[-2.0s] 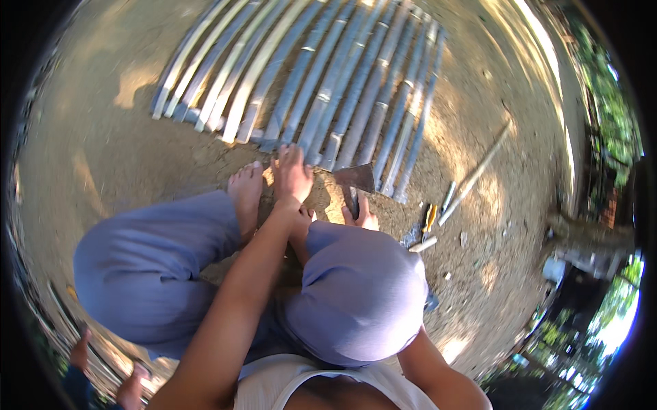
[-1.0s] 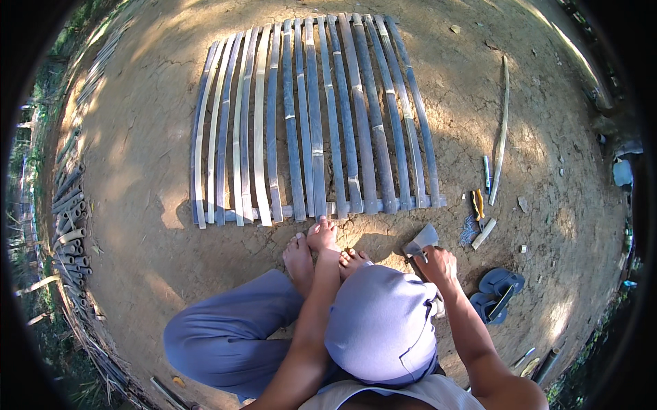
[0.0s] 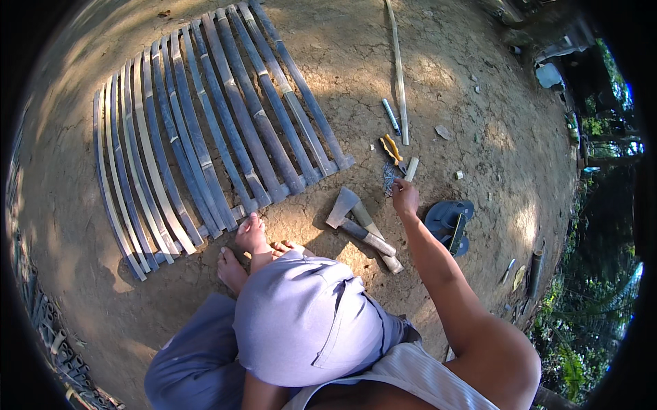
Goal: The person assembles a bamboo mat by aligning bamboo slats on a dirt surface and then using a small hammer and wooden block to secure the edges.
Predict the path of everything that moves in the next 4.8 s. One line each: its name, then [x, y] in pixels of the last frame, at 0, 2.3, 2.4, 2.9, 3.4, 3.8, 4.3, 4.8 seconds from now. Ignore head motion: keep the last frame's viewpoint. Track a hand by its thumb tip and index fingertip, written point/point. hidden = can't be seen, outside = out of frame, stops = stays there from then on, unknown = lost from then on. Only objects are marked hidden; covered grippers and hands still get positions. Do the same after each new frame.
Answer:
small hatchet: [352, 225] [352, 225] [352, 225] [349, 218] [313, 200] [260, 197] [265, 195] [268, 191]
left hand: [253, 212]/[254, 216] [250, 208]/[248, 207] [251, 208]/[249, 207] [248, 207]/[246, 208] [250, 208]/[248, 207] [251, 206]/[248, 204] stops
right hand: [394, 185]/[397, 181] [252, 212]/[247, 207] [261, 213]/[251, 205] [351, 236]/[359, 219] [315, 230]/[321, 208] [271, 216]/[265, 189] [276, 212]/[271, 190] [270, 213]/[267, 188]

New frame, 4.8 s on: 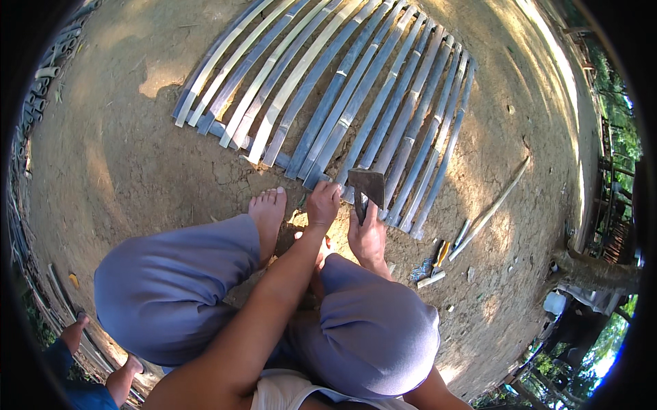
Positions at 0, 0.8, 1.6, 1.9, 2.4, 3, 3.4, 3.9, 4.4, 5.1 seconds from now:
small hatchet: [362, 196] [363, 198] [363, 204] [387, 194] [348, 201] [376, 240] [375, 259] stops
wide grey bamboo slat with a pale node: [361, 89] [361, 89] [361, 89] [361, 89] [361, 89] [366, 83] [371, 87] [356, 76] [379, 85] [362, 93]
left hand: [338, 189]/[338, 186] [335, 196]/[334, 202] [336, 198]/[334, 206] [337, 197]/[335, 205] [338, 196]/[335, 207] [317, 181]/[312, 187] [305, 176]/[304, 180] [300, 177]/[298, 181] [313, 181]/[311, 186] [309, 184]/[305, 189]
right hand: [353, 214]/[371, 197] [358, 218]/[371, 205] [356, 215]/[369, 200] [366, 207]/[382, 189] [357, 215]/[370, 199] [361, 254]/[371, 249] [358, 277]/[363, 273] [421, 267]/[424, 268] [425, 262]/[423, 263] [379, 215]/[383, 205]

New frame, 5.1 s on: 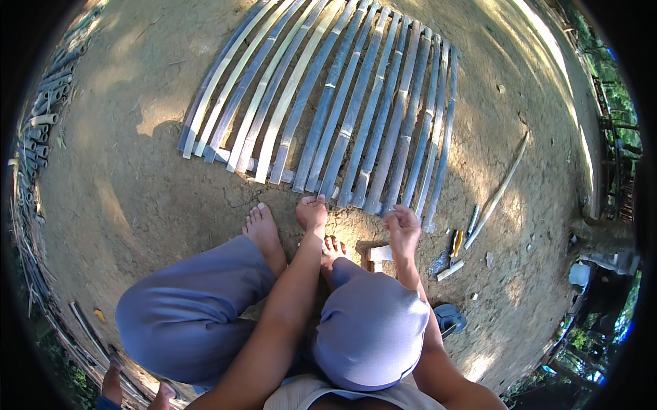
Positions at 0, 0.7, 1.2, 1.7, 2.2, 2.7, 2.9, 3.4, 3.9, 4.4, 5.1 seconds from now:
small hatchet: [378, 260] [378, 260] [378, 260] [378, 260] [378, 260] [378, 260] [378, 260] [378, 260] [379, 265] [391, 240] [349, 191]
wide grey bamboo slat with a pale node: [355, 100] [357, 97] [361, 92] [362, 88] [362, 88] [357, 97] stops
left hand: [319, 195]/[315, 201] [326, 191]/[324, 185] [325, 188]/[326, 185] [323, 186]/[320, 186] [324, 188]/[322, 188] [325, 189]/[324, 186] [325, 190]/[325, 186] [326, 191]/[325, 187] [326, 188]/[324, 185] [329, 189]/[329, 185] [329, 190]/[328, 189]
right hand: [389, 215]/[392, 205] [334, 185]/[334, 181] [328, 191]/[326, 183] [328, 197]/[328, 178] [328, 197]/[329, 177] [343, 193]/[343, 177] [334, 189]/[332, 180] [340, 199]/[340, 188] [375, 291]/[382, 288] [375, 268]/[388, 261] [347, 215]/[360, 200]

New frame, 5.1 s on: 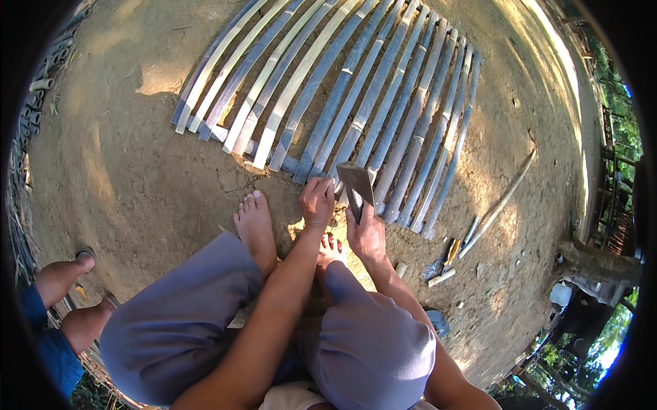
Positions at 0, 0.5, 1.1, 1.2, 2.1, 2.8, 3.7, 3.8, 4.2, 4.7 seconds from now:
small hatchet: [355, 191] [358, 186] [354, 197] [354, 197] [370, 190] [344, 187] [351, 183] [345, 183] [387, 262] [382, 272]
left hand: [331, 184]/[330, 183] [331, 184]/[331, 179] [323, 190]/[323, 200] [323, 189]/[322, 199] [324, 189]/[325, 197] [327, 187]/[327, 195] [328, 186]/[328, 194] [325, 186]/[322, 193] [310, 173]/[313, 181] [297, 170]/[300, 174]
right hand: [349, 213]/[363, 199] [354, 212]/[367, 199] [348, 219]/[362, 207] [347, 219]/[361, 206] [353, 209]/[371, 191] [345, 211]/[357, 197] [349, 208]/[361, 199] [352, 213]/[363, 207] [373, 281]/[378, 281] [413, 275]/[416, 274]

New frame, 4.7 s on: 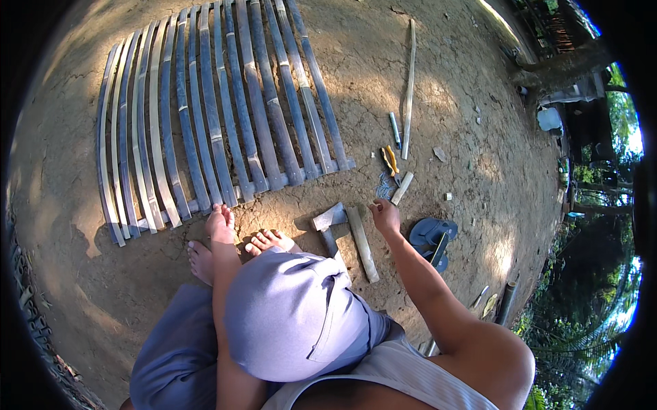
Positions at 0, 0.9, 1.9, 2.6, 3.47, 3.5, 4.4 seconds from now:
small hatchet: [328, 232] [328, 232] hidden hidden [335, 230] [335, 230] [233, 191]
slim blue bamboo slat: [196, 102] [172, 113] [172, 126] [176, 121] [185, 120] stops
right hand: [370, 206]/[374, 203] [344, 175]/[344, 173] [224, 191]/[223, 188] [222, 196]/[215, 193] [329, 254]/[341, 242] [330, 254]/[341, 242] [247, 210]/[242, 185]

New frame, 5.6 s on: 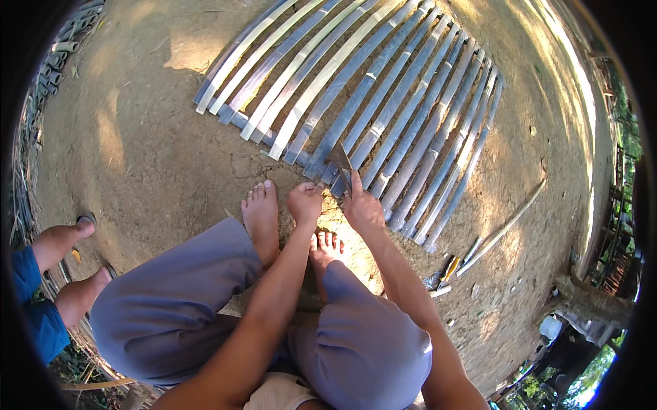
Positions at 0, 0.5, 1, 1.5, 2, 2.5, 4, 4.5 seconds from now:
small hatchet: [344, 168] [348, 166] [346, 188] [354, 182] [360, 197] [354, 182] [370, 275] [370, 275]
dark blue bamboo slat: [365, 83] [365, 83] [365, 83] [365, 83] [365, 83] [365, 83] [375, 71] [362, 85]
left hand: [321, 184]/[318, 186] [325, 175]/[326, 183] [327, 175]/[326, 182] [326, 174]/[324, 182] [326, 174]/[325, 183] [328, 174]/[327, 183] [297, 159]/[296, 162] [304, 165]/[301, 165]
right hand: [348, 199]/[357, 171] [348, 197]/[360, 170] [345, 210]/[361, 190] [347, 206]/[362, 188] [348, 207]/[363, 189] [346, 206]/[360, 184] [414, 285]/[415, 286] [417, 279]/[420, 278]

